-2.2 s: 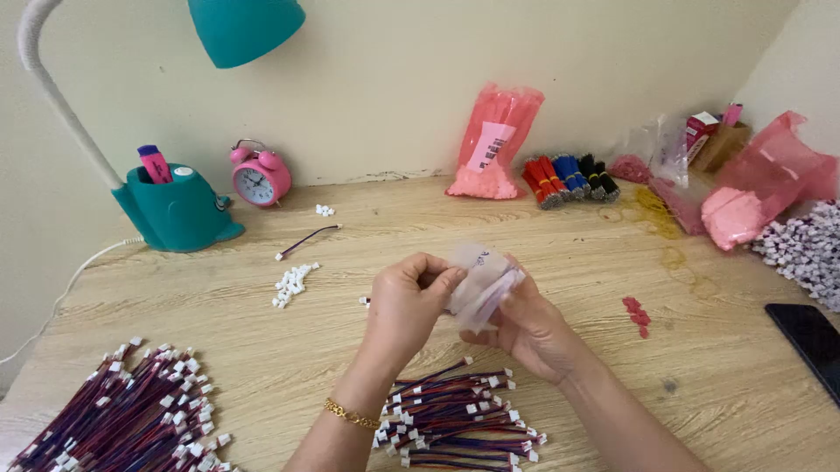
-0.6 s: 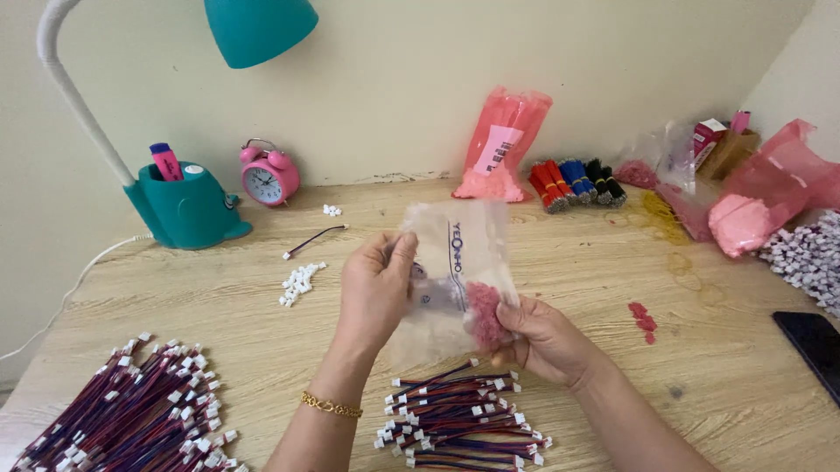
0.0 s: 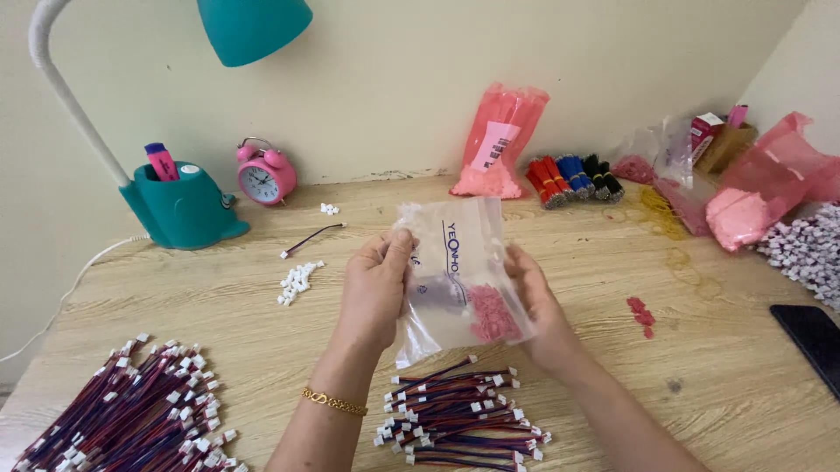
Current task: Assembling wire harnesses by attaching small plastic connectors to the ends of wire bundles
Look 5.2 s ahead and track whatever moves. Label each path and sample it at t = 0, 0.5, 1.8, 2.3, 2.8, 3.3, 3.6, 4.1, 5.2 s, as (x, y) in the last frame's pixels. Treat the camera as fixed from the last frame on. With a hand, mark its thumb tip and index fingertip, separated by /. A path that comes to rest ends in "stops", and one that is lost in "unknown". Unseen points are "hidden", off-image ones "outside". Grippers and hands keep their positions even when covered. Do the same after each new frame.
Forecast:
clear plastic bag of red connector clips: (457, 278) (467, 277) (605, 260) (602, 260) (602, 260) (617, 262) (631, 272) (666, 275) (637, 280)
left hand: (404, 234)/(416, 248) (412, 246)/(424, 239) (552, 267)/(548, 267) (554, 291)/(544, 270) (545, 261)/(541, 252) (572, 258)/(573, 253) (586, 264)/(589, 257) (616, 284)/(614, 281) (582, 301)/(581, 303)
right hand: (498, 304)/(505, 251) (569, 253)/(497, 270) (648, 266)/(635, 258) (653, 265)/(641, 256) (646, 264)/(634, 255) (628, 269)/(622, 258) (633, 270)/(677, 245) (634, 285)/(637, 246) (681, 264)/(672, 267)

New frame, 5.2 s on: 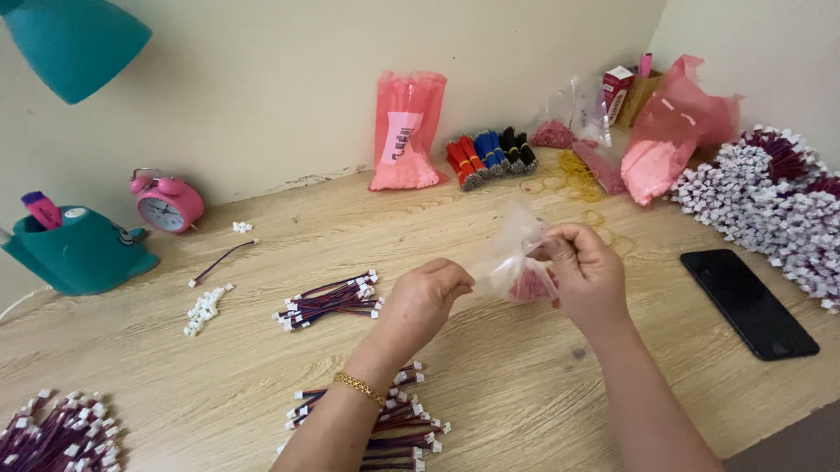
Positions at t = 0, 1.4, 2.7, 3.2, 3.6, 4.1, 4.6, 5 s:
clear plastic bag of red connector clips: (514, 258) (514, 258) (499, 236) (501, 245) (498, 244) (512, 240) (540, 210) (517, 214)
left hand: (471, 286)/(470, 288) (488, 304)/(488, 305) (443, 258)/(454, 254) (409, 274)/(416, 256) (337, 301)/(338, 275) (332, 294)/(334, 275) (383, 273)/(373, 239) (471, 214)/(470, 209)
right hand: (546, 237)/(541, 241) (554, 234)/(550, 242) (526, 240)/(508, 241) (533, 240)/(522, 239) (535, 238)/(524, 236) (546, 232)/(530, 233) (556, 233)/(528, 236) (517, 246)/(490, 236)

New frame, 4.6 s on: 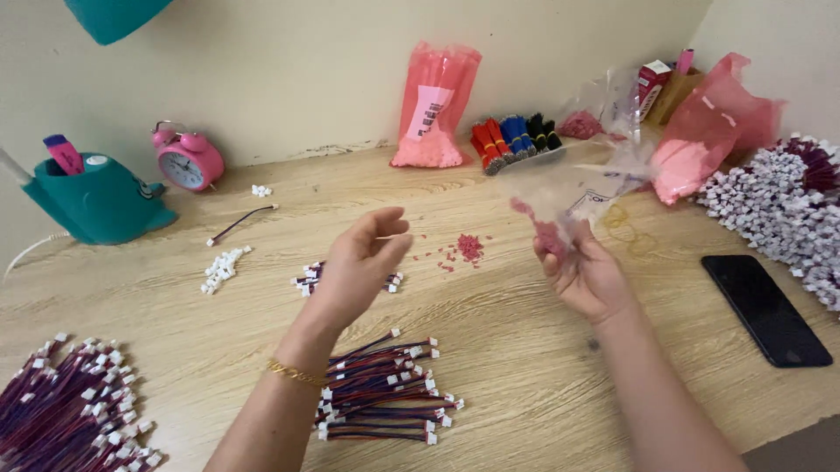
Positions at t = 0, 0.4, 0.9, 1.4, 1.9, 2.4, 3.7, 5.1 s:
clear plastic bag of red connector clips: (567, 197) (549, 197) (519, 228) (528, 211) (499, 207) (499, 201) (516, 185) (492, 188)
left hand: (409, 243)/(400, 209) (504, 192)/(502, 187) (498, 190)/(489, 169) (499, 233)/(488, 211) (477, 209)/(486, 206) (455, 187)/(436, 162) (400, 203)/(384, 166) (434, 193)/(418, 176)
right hand: (581, 221)/(552, 221) (544, 230)/(517, 218) (543, 236)/(545, 226) (559, 238)/(566, 210) (563, 188)/(570, 152) (534, 211)/(519, 212) (570, 189)/(545, 205) (507, 220)/(500, 198)

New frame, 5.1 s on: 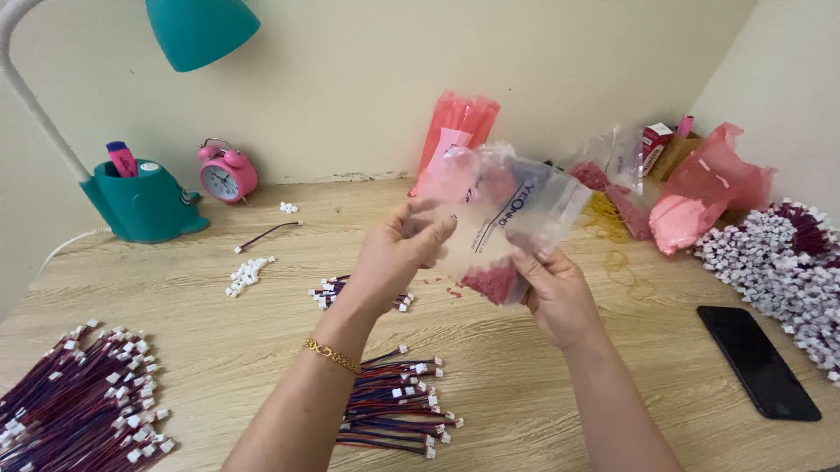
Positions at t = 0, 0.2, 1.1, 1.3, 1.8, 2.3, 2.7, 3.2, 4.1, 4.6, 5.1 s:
clear plastic bag of red connector clips: (505, 223) (501, 231) (468, 243) (496, 249) (472, 287) (481, 264) (472, 269) (483, 289) (467, 313) (445, 277) (453, 279)
yellow rubber band: hidden hidden hidden hidden hidden (639, 284) (639, 284) (639, 284) (639, 284) (639, 284) (622, 271)
left hand: (455, 222)/(440, 206) (434, 215)/(435, 208) (481, 260)/(487, 241) (498, 264)/(496, 268) (451, 264)/(459, 260) (452, 264)/(461, 262) (464, 269)/(468, 267) (458, 287)/(475, 286) (460, 317)/(461, 304) (424, 281)/(427, 270) (435, 284)/(439, 274)
right hand: (517, 253)/(511, 233) (527, 257)/(523, 237) (503, 274)/(507, 237) (505, 266)/(494, 248) (492, 276)/(485, 264) (493, 269)/(491, 264) (491, 273)/(475, 266) (490, 287)/(494, 281) (485, 302)/(476, 300) (633, 286)/(637, 278) (632, 284)/(637, 293)

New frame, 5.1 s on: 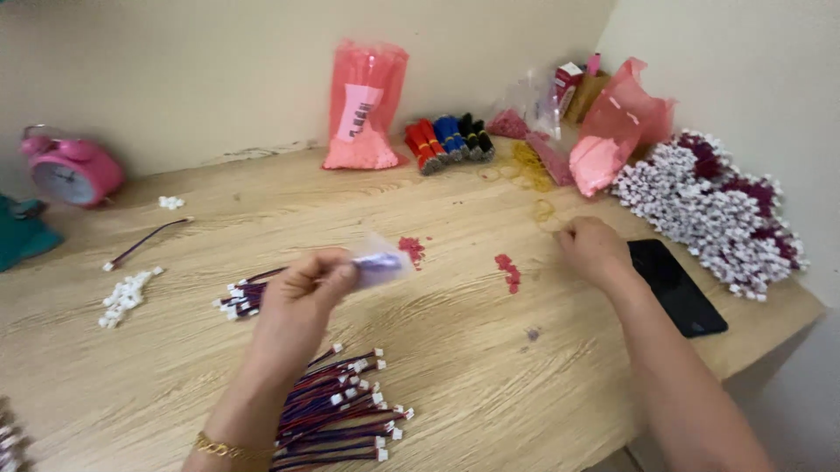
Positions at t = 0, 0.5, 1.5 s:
clear plastic bag of red connector clips: (377, 264) (425, 309) (322, 260)
yellow rubber band: (553, 228) (358, 326) (325, 425)
left hand: (357, 273)/(360, 260) (394, 303)/(398, 294) (307, 266)/(300, 265)
right hand: (561, 231)/(566, 239) (416, 274)/(414, 284) (438, 291)/(426, 269)

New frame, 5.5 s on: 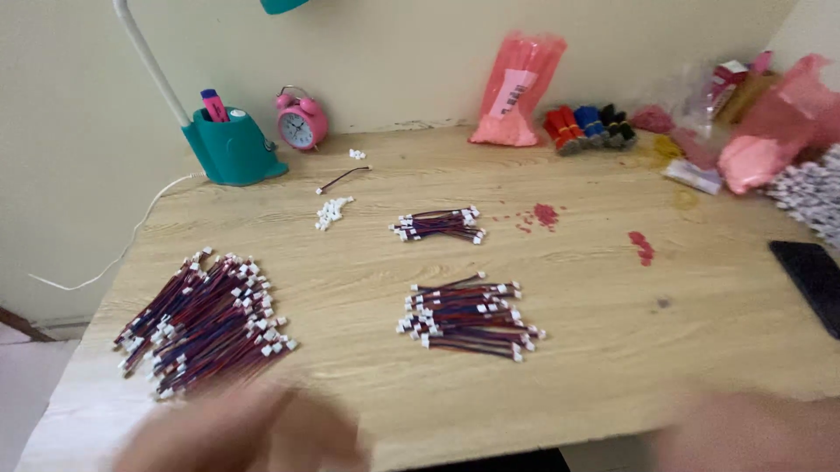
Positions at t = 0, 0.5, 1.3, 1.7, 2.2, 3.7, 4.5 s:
short wire harness with white connectors: (449, 283) (442, 266) (447, 238) (452, 246) (450, 242) (445, 249) (445, 247)
left hand: (338, 444)/(346, 390) (419, 236)/(429, 225) (413, 242)/(420, 234) (410, 243)/(417, 242) (411, 242)/(416, 241) (408, 243)/(413, 239) (406, 241)/(410, 238)
right hand: (580, 361)/(566, 354) (472, 264)/(467, 263) (483, 241)/(482, 238) (520, 187)/(521, 191) (498, 194)/(501, 201) (504, 189)/(501, 187) (478, 191)/(477, 191)

